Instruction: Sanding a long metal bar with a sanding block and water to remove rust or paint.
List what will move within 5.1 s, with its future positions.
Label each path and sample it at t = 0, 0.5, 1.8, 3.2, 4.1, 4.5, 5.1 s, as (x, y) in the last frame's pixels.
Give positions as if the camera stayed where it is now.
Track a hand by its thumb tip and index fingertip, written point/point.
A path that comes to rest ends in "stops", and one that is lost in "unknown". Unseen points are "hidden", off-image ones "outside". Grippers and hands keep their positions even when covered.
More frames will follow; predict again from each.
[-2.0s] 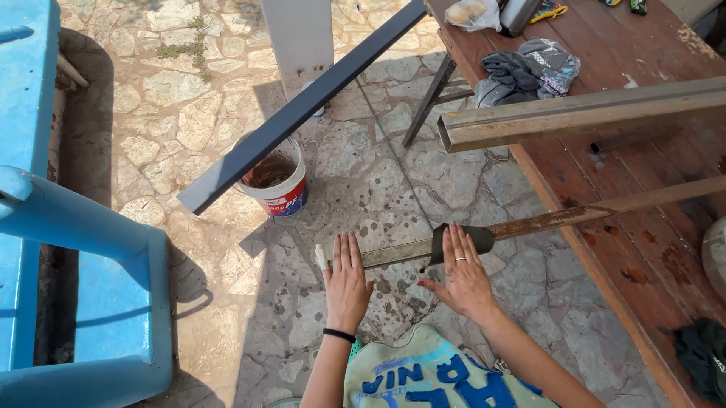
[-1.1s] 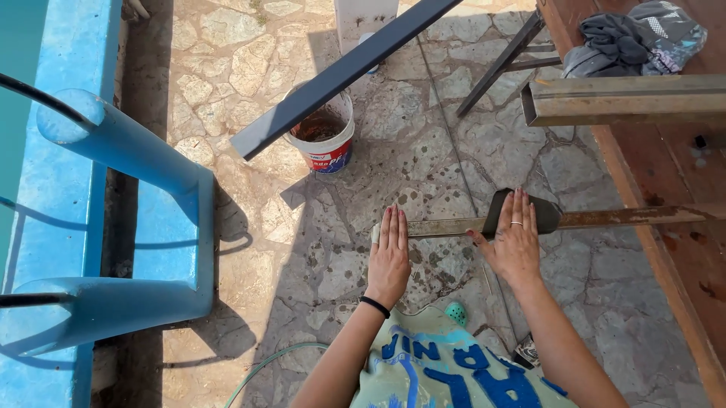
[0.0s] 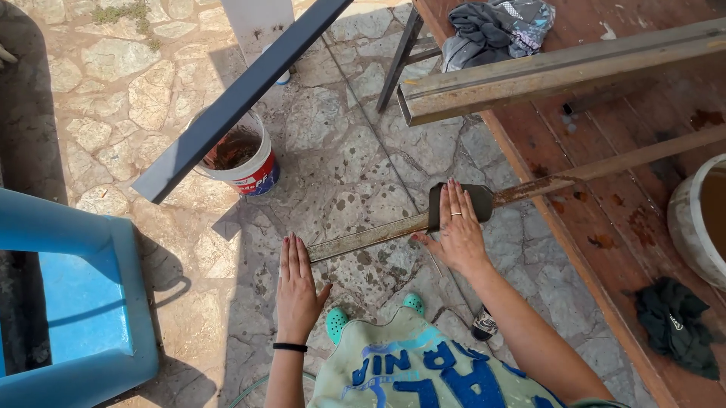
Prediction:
dark sandpaper sheet: (459, 205) (419, 235) (493, 198) (416, 240) (352, 236) (399, 225) (419, 243)
left hand: (331, 282)/(299, 240) (334, 279)/(300, 239) (335, 276)/(300, 236) (271, 312)/(217, 285) (256, 332)/(216, 301) (276, 321)/(252, 288) (364, 264)/(353, 229)
right hand: (411, 238)/(445, 187) (379, 283)/(396, 218) (448, 233)/(480, 180) (385, 284)/(409, 222) (306, 271)/(330, 209) (350, 238)/(388, 189) (372, 278)/(399, 216)

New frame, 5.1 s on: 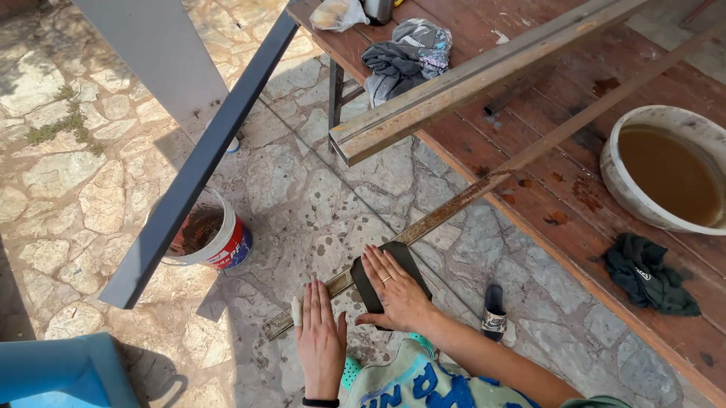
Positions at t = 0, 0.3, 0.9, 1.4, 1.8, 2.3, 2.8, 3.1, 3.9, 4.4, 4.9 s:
dark sandpaper sheet: (389, 275) (404, 251) (449, 214) (409, 232) (402, 231) (395, 251) (432, 216) (419, 228) (362, 267) (387, 268) (499, 263)
left hand: (343, 312)/(322, 282) (368, 297)/(343, 255) (370, 295)/(343, 254) (368, 294)/(342, 256) (371, 292)/(342, 256) (367, 296)/(344, 256) (366, 290)/(345, 258) (369, 298)/(342, 259) (325, 326)/(285, 285) (310, 340)/(269, 309) (377, 307)/(349, 271)
right hand: (355, 323)/(362, 256) (375, 282)/(389, 219) (419, 241)/(434, 184) (386, 277)/(390, 209) (376, 274)/(381, 212) (363, 272)/(372, 223) (401, 212)/(422, 188) (386, 221)/(410, 197) (322, 282)/(330, 242) (365, 297)/(358, 264) (578, 248)/(536, 237)

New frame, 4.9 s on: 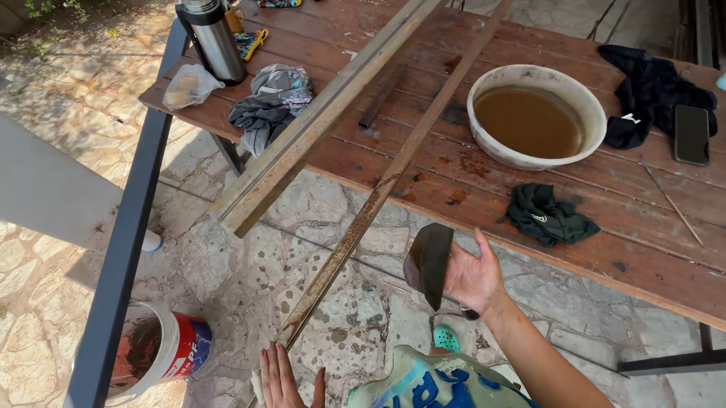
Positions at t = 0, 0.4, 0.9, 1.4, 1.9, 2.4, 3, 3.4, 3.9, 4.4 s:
dark sandpaper sheet: (429, 263) (533, 198) (541, 144) (542, 137) (542, 137) hidden hidden hidden hidden hidden
dark green cloth: (548, 215) (548, 215) (548, 215) (537, 212) (419, 292) (329, 242) outside (287, 312) (335, 259) outside
left hand: (324, 367)/(279, 346) (427, 286)/(394, 259) (454, 282)/(424, 255) (484, 273)/(457, 241) (439, 322)/(402, 293) outside outside outside outside outside
right hand: (474, 229)/(435, 235) (586, 148)/(556, 139) (563, 114)/(561, 99) (536, 199)/(536, 191) (419, 241)/(406, 251) (340, 239)/(338, 224) outside (310, 295)/(296, 271) (331, 281)/(325, 260) outside

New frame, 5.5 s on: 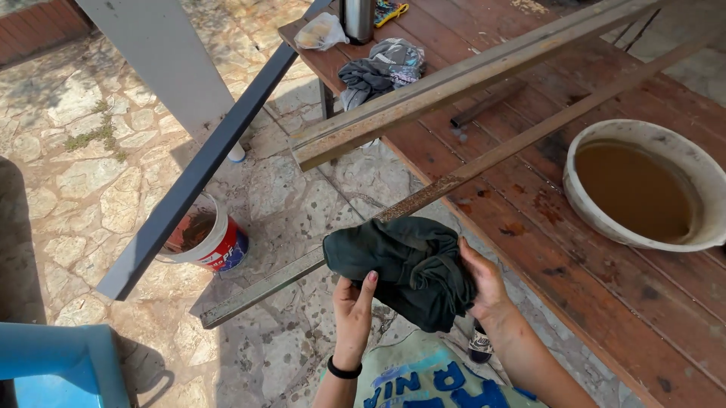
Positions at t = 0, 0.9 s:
dark green cloth: (403, 270) (468, 290)
left hand: (372, 276)/(372, 268) (417, 307)/(419, 294)
right hand: (461, 243)/(443, 237) (520, 281)/(505, 270)

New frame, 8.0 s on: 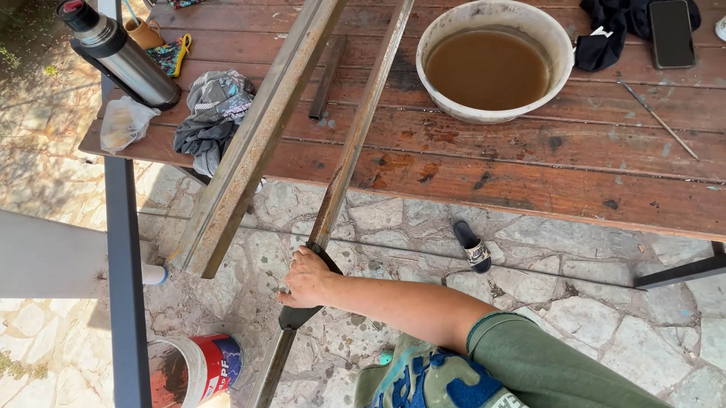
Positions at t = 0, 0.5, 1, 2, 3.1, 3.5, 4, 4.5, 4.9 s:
dark sandpaper sheet: (309, 288) (310, 279) (319, 244) (304, 286) (284, 357) (291, 335) (298, 293) (303, 263) (318, 238)
right hand: (283, 299)/(307, 287) (283, 289)/(297, 271) (292, 248)/(293, 215) (265, 307)/(272, 270) (257, 379)/(250, 337) (270, 354)/(255, 321) (296, 325)/(281, 287) (276, 294)/(268, 256) (308, 289)/(300, 236)

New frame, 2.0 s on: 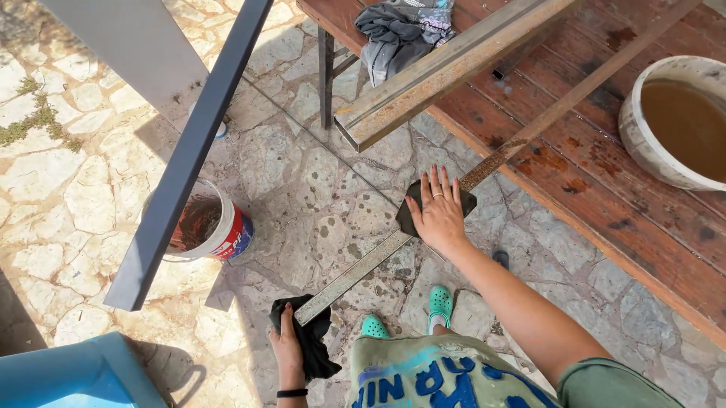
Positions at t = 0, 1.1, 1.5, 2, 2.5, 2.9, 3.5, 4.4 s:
dark sandpaper sheet: (436, 209) (385, 255) (405, 241) (430, 211) (443, 189) (475, 176) (432, 220) (440, 206)
left hand: (286, 305)/(291, 309) (284, 304)/(295, 310) (279, 313)/(282, 295) (279, 309)/(278, 297) (282, 300)/(288, 303) (281, 300)/(283, 304) (285, 300)/(289, 307) (282, 305)/(281, 300)
right hand: (393, 204)/(410, 178) (355, 258)/(363, 220) (376, 245)/(381, 209) (411, 236)/(417, 197) (405, 200)/(414, 164) (433, 214)/(460, 165) (403, 275)/(406, 210) (412, 276)/(410, 210)

